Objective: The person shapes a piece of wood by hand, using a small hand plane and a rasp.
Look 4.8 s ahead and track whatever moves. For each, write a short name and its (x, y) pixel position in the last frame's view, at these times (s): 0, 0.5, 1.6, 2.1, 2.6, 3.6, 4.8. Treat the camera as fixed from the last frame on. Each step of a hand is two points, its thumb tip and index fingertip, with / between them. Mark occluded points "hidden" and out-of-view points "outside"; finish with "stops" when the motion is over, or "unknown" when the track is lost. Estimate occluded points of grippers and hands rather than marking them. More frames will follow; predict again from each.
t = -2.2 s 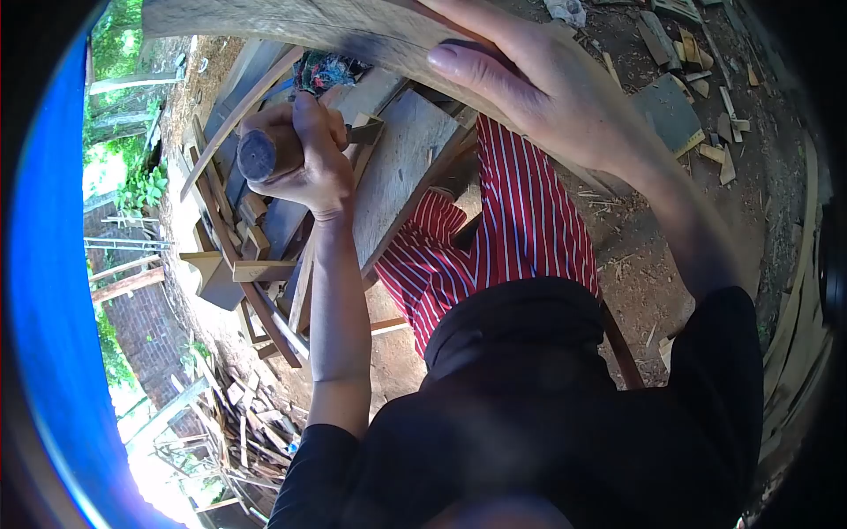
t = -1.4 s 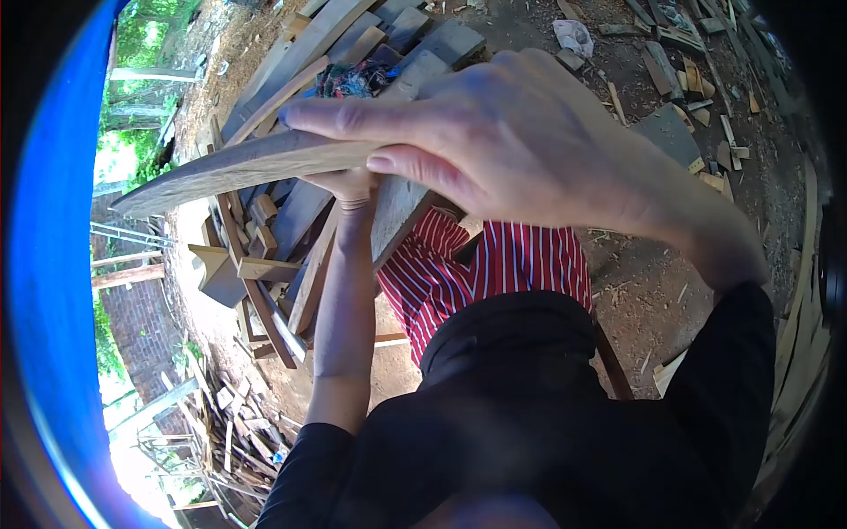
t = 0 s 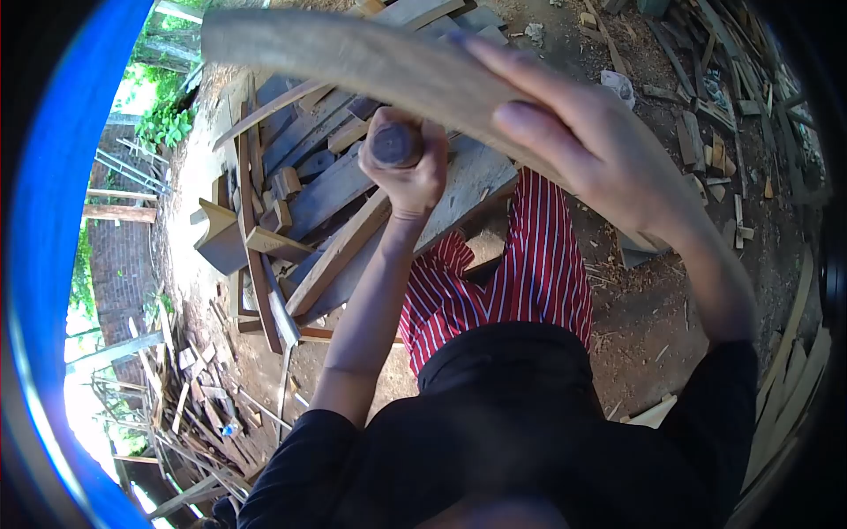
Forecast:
wooden-handled chisel: (396, 144) (375, 191) (370, 210) (378, 140) (387, 120) (362, 125) (410, 125)
pale curved wooden slat: (417, 82) (495, 119) (474, 110) (473, 109) (472, 110) (478, 51) (477, 53)
left hand: (427, 122)/(417, 122) (392, 193)/(375, 170) (377, 214)/(363, 192) (398, 94)/(392, 109) (417, 103)/(407, 118) (384, 100)/(383, 115) (432, 105)/(413, 116)
right hand: (505, 117)/(481, 60) (507, 131)/(511, 100) (475, 108)/(479, 87) (472, 106)/(482, 83) (474, 110)/(479, 87) (489, 73)/(464, 10) (495, 82)/(481, 23)

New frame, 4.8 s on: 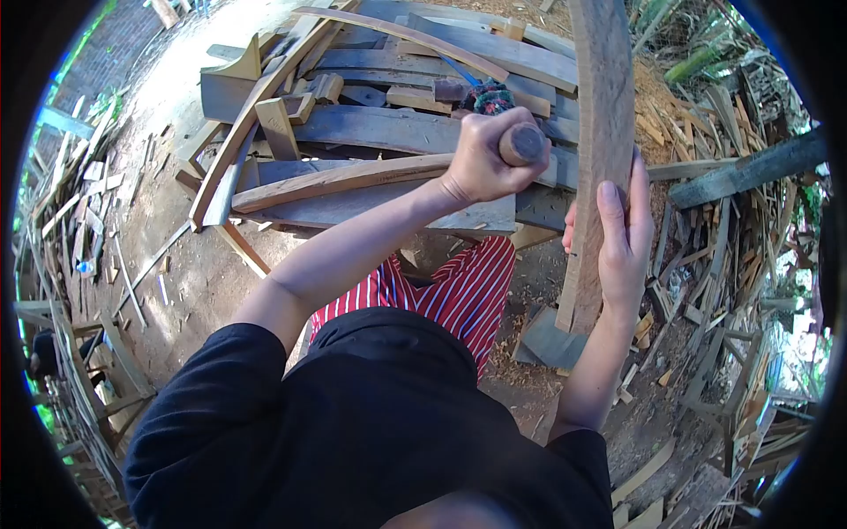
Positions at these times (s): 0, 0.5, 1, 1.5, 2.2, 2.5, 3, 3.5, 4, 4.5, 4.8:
wooden-handled chisel: (521, 145) (566, 235) (554, 197) (574, 236) (545, 183) (541, 180) (386, 109) (262, 193) (296, 172) (265, 181) (247, 195)
pale curved wooden slat: (605, 152) (662, 156) (652, 155) (678, 139) (660, 132) (628, 136) (533, 123) (488, 130) stops
brown curved wooden slat: (360, 173) (360, 173) (360, 173) (360, 173) (360, 173) (360, 173) (360, 173) (338, 179) (397, 185) (391, 142) (394, 129)
left hand: (548, 149)/(529, 142) (565, 240)/(562, 217) (551, 208)/(549, 180) (567, 241)/(568, 216) (547, 193)/(540, 169) (540, 188)/(537, 165) (419, 118)/(407, 113) (280, 195)/(272, 176) (316, 165)/(308, 146) (289, 154)/(288, 143) (268, 166)/(267, 153)
right hand: (612, 179)/(621, 141) (654, 200)/(666, 169) (641, 199)/(654, 169) (654, 230)/(681, 179) (618, 234)/(651, 180) (602, 243)/(643, 190) (535, 146)/(549, 114) (393, 177)/(394, 149) (465, 213)/(481, 215) (433, 180)/(430, 174) (437, 174)/(437, 150)

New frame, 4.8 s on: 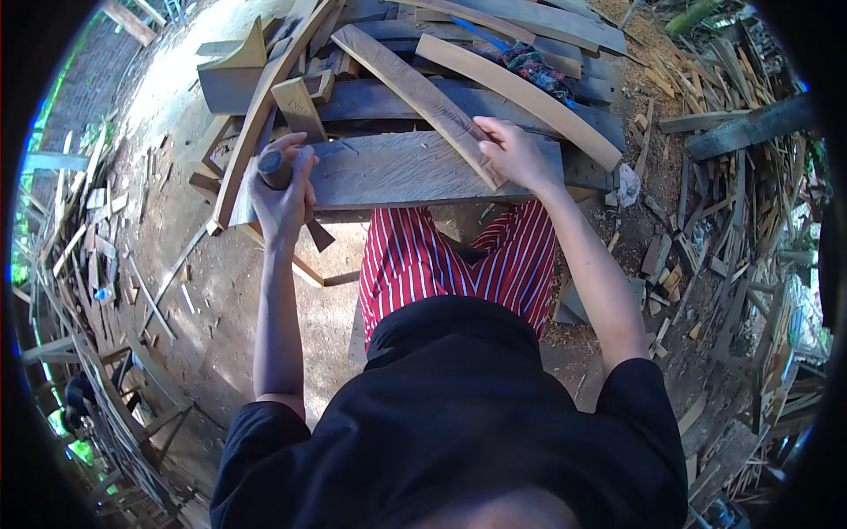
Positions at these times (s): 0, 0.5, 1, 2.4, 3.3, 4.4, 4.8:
wooden-handled chisel: (285, 185) (284, 166) (306, 157) (416, 85) (418, 105) (410, 113) (427, 127)
brown curved wooden slat: (423, 99) (429, 103) (426, 101) (375, 69) (388, 77) (380, 75) (395, 79)
left hand: (306, 150)/(301, 137) (315, 134)/(310, 118) (343, 125)/(337, 107) (457, 70)/(439, 78) (451, 84)/(442, 96) (442, 86)/(432, 98) (446, 100)/(443, 102)
right hand: (482, 141)/(478, 117) (497, 186)/(512, 153) (492, 186)/(501, 153) (486, 141)/(482, 113) (485, 144)/(479, 115) (485, 141)/(486, 121) (485, 143)/(487, 121)

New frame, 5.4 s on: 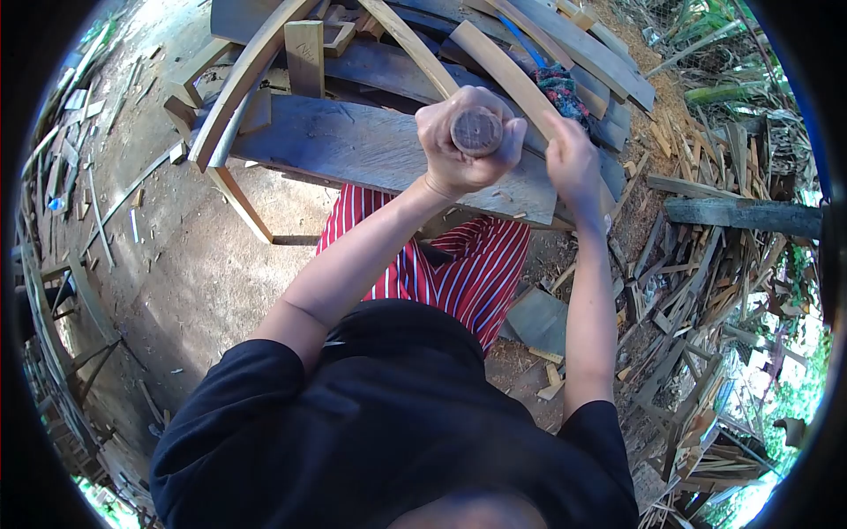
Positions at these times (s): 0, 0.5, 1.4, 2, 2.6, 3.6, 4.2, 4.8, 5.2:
wooden-handled chisel: (475, 134) (446, 108) (439, 124) (456, 136) (470, 104) (467, 128) (464, 114) (441, 135) (441, 128)
pale curved wooden slat: (535, 102) (552, 129) (527, 133) (528, 134) (530, 140) (521, 131) (516, 123) stops
left hand: (518, 118)/(501, 118) (496, 96)/(477, 105) (488, 115)/(476, 113) (491, 116)/(484, 113) (505, 98)/(495, 98) (512, 120)/(503, 120) (497, 106)/(490, 107) (492, 116)/(480, 118) (491, 111)/(477, 112)
right hand: (544, 137)/(547, 111) (546, 151)/(560, 122) (501, 155)/(508, 126) (496, 163)/(502, 132) (510, 174)/(543, 143) (495, 162)/(502, 150) (500, 161)/(507, 128) (501, 156)/(504, 129) (498, 159)/(500, 133)

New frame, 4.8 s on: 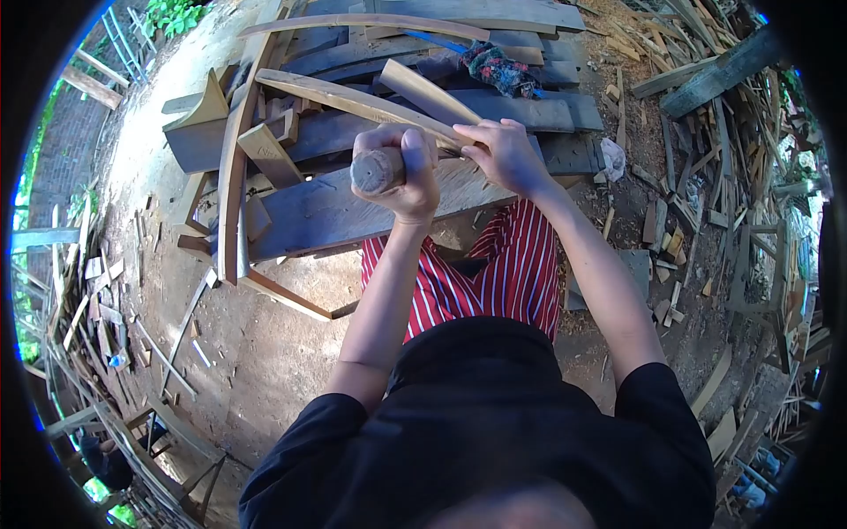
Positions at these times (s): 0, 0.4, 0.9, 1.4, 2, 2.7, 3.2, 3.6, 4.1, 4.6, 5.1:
wooden-handled chisel: (380, 171) (386, 162) (413, 137) (407, 157) (464, 143) (429, 129) (341, 146) (531, 158) (642, 216) (645, 211) (557, 147)
pale curved wooden slat: (463, 119) (462, 117) (472, 118) (467, 120) (488, 89) (492, 70) (468, 79) (428, 86) (466, 102) stops
brown curved wooden slat: (364, 103) (364, 103) (364, 103) (364, 103) (364, 103) (364, 103) (364, 103) (364, 103) (385, 105) (315, 177) (325, 195)
left hand: (409, 132)/(404, 138) (415, 125)/(407, 132) (440, 115)/(434, 121) (439, 122)/(433, 130) (479, 127)/(462, 137) (468, 114)/(444, 119) (367, 108)/(367, 121) (558, 210)/(518, 115) (387, 122)/(393, 100) (342, 187)/(321, 160) (342, 212)/(319, 194)
right hand: (468, 151)/(457, 127) (467, 155)/(455, 132) (494, 168)/(488, 118) (492, 167)/(489, 117) (509, 148)/(513, 114) (594, 198)/(570, 135) (501, 113)/(481, 68) (496, 199)/(488, 150) (627, 212)/(638, 183) (617, 208)/(634, 172) (530, 124)/(533, 82)

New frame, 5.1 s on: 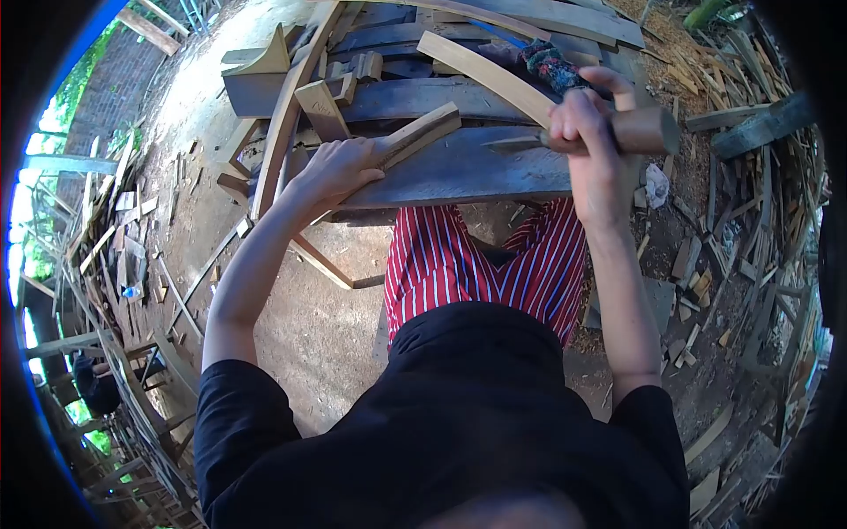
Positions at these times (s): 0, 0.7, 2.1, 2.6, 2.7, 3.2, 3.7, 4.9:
wooden-handled chisel: (596, 134) (512, 107) (558, 141) (539, 188) (532, 186) (498, 211) (495, 208) (508, 133)
pale curved wooden slat: (523, 95) (523, 95) (523, 95) (523, 95) (525, 96) (457, 28) (282, 62) (274, 87)
brown curved wooden slat: (371, 156) (354, 177) (375, 135) (364, 93) (333, 156) (333, 156) (333, 156) (420, 150)
left hand: (384, 175)/(364, 155) (425, 146)/(421, 125) (399, 109)/(403, 104) (432, 67)/(432, 51) (505, 87)/(531, 69) (492, 46)/(529, 20) (305, 55)/(301, 34) (464, 181)/(427, 135)
right hand: (571, 107)/(579, 71) (514, 48)/(523, 58) (530, 135)/(536, 131) (543, 227)/(554, 192) (542, 223)/(551, 191) (515, 269)/(505, 251) (516, 236)/(506, 218) (512, 161)/(521, 129)

